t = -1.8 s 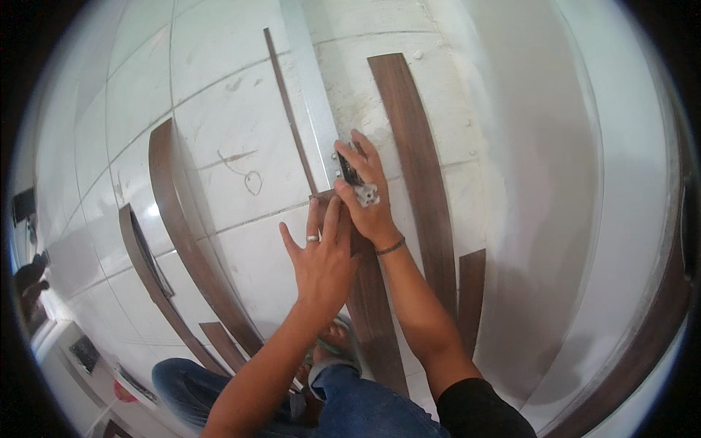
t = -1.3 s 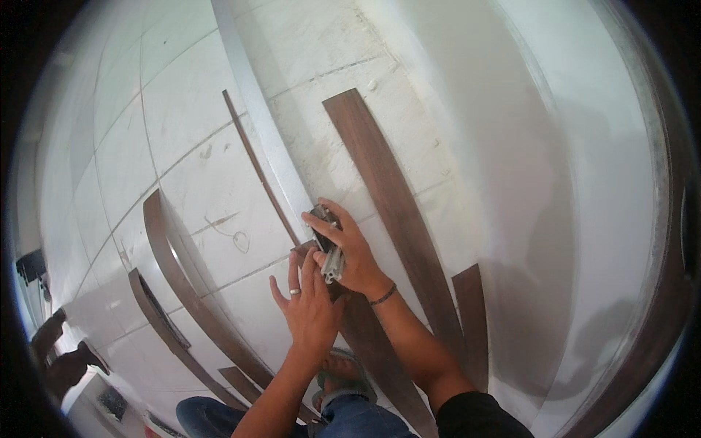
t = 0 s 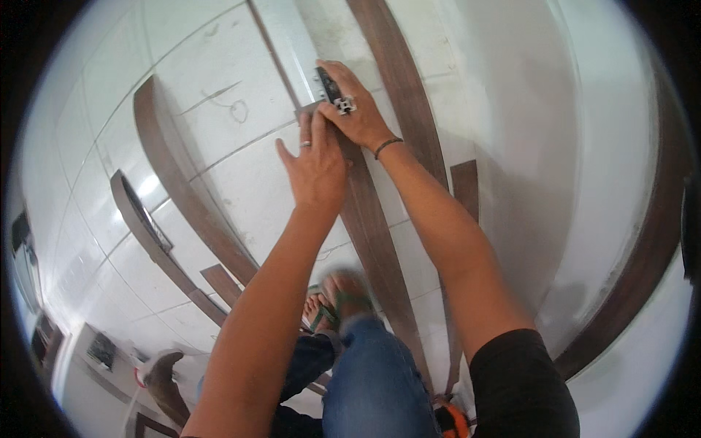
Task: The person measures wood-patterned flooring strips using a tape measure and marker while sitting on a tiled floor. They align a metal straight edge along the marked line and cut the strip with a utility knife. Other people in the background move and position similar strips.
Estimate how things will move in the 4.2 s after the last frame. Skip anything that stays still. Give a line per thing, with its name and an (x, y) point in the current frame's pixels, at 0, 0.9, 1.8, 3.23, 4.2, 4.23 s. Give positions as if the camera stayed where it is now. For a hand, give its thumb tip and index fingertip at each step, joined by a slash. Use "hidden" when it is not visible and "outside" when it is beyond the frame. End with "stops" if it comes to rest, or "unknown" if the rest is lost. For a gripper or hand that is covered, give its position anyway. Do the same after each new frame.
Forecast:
black edge cutter with aluminium handle: (335, 94) (334, 92) (335, 92) (343, 131) (355, 165) (355, 163)
left hand: (337, 167)/(326, 131) (342, 187)/(331, 144) (344, 186)/(332, 140) (335, 186)/(325, 140) (339, 185)/(311, 119) (338, 184)/(310, 118)
right hand: (318, 116)/(320, 73) (321, 113)/(329, 78) (319, 111)/(326, 85) (329, 148)/(336, 128) (341, 169)/(344, 140) (341, 174)/(345, 147)

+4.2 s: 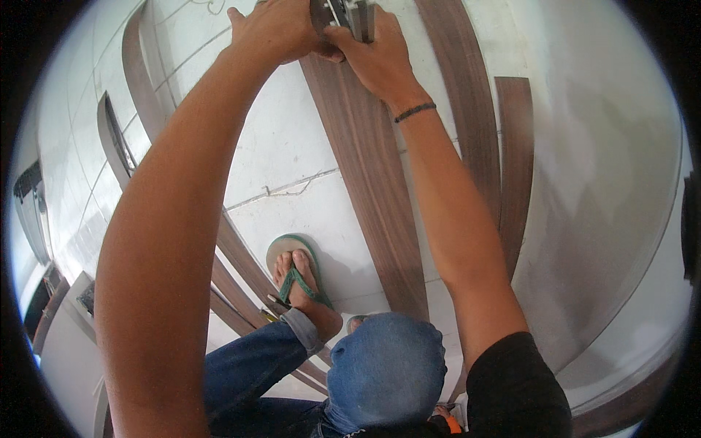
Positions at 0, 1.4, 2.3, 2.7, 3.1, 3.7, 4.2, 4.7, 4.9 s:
black edge cutter with aluminium handle: (350, 15) (387, 136) (412, 239) (409, 235) (409, 234) (416, 202) (426, 168) (420, 181) (414, 186)
left hand: (329, 54)/outside (345, 108)/(340, 39) (348, 110)/(338, 41) (356, 128)/(354, 118) (370, 186)/(365, 126) (381, 166)/(378, 119) (395, 199)/(391, 182) (391, 226)/(386, 178) (393, 232)/(385, 187)
right hand: (328, 24)/outside (364, 133)/(374, 93) (390, 233)/(398, 194) (390, 230)/(397, 193) (390, 228)/(399, 190) (393, 215)/(405, 177) (402, 192)/(408, 166) (396, 200)/(409, 162) (393, 207)/(398, 172)

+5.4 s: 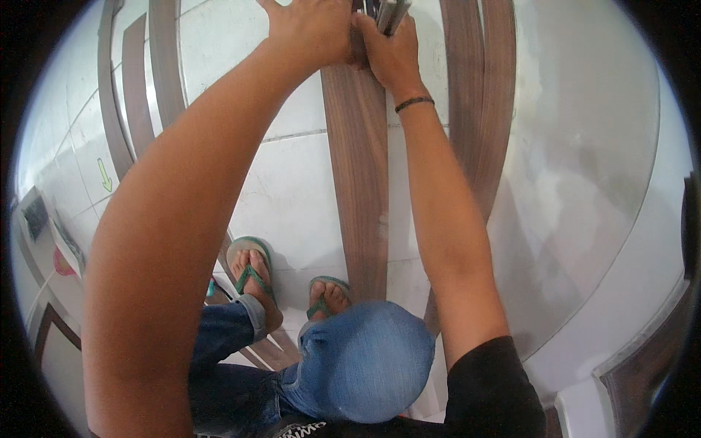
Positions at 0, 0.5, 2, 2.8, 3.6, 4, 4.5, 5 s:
black edge cutter with aluminium handle: (383, 13) (386, 227) (383, 204) (385, 192) (385, 326) stops
left hand: (350, 41)/outside (358, 58)/outside (354, 164)/(361, 153) (358, 199)/(363, 152) unknown
right hand: (352, 14)/outside (364, 217)/(380, 179) (366, 207)/(385, 170) (367, 202)/(387, 169) (370, 324)/(382, 301) stops

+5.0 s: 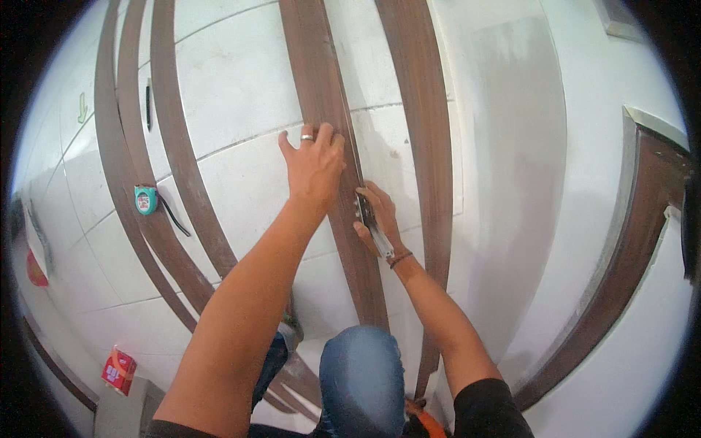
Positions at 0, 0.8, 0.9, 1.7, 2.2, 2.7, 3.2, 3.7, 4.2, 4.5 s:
black edge cutter with aluminium handle: (371, 222) (363, 204) (361, 207) (381, 306) (378, 302) (376, 306) (386, 303) (385, 343) (390, 368) (388, 369)
left hand: (336, 163)/(330, 127) (331, 184)/(331, 134) (327, 181)/(328, 131) (331, 181)/(329, 155) (348, 246)/(344, 195) (358, 273)/(357, 256) (354, 273)/(354, 246) (358, 280)/(350, 240) (351, 263)/(349, 227) (355, 278)/(349, 262)
right hand: (352, 221)/(361, 188) (344, 204)/(355, 178) (344, 208)/(354, 181) (368, 307)/(374, 283) (367, 302)/(372, 280) (367, 306)/(373, 286) (364, 296)/(374, 283) (375, 344)/(382, 326) (383, 369)/(387, 356) (382, 369)/(386, 357)

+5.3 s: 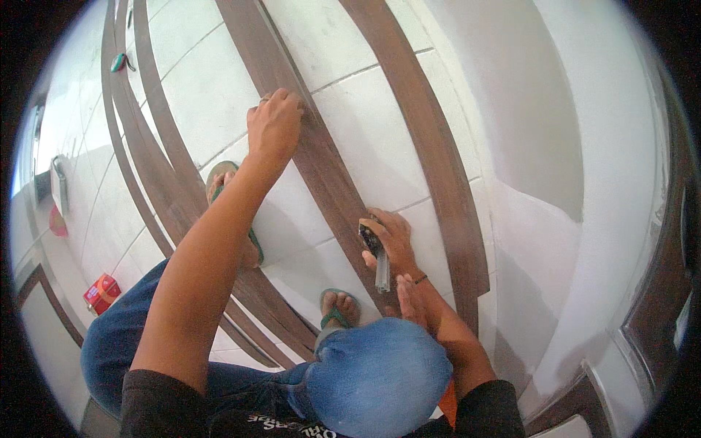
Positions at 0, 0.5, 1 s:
left hand: (308, 123)/(297, 105) (332, 192)/(306, 117) (330, 192)/(307, 119)
right hand: (363, 250)/(367, 221) (372, 251)/(369, 218) (379, 212)/(374, 206)

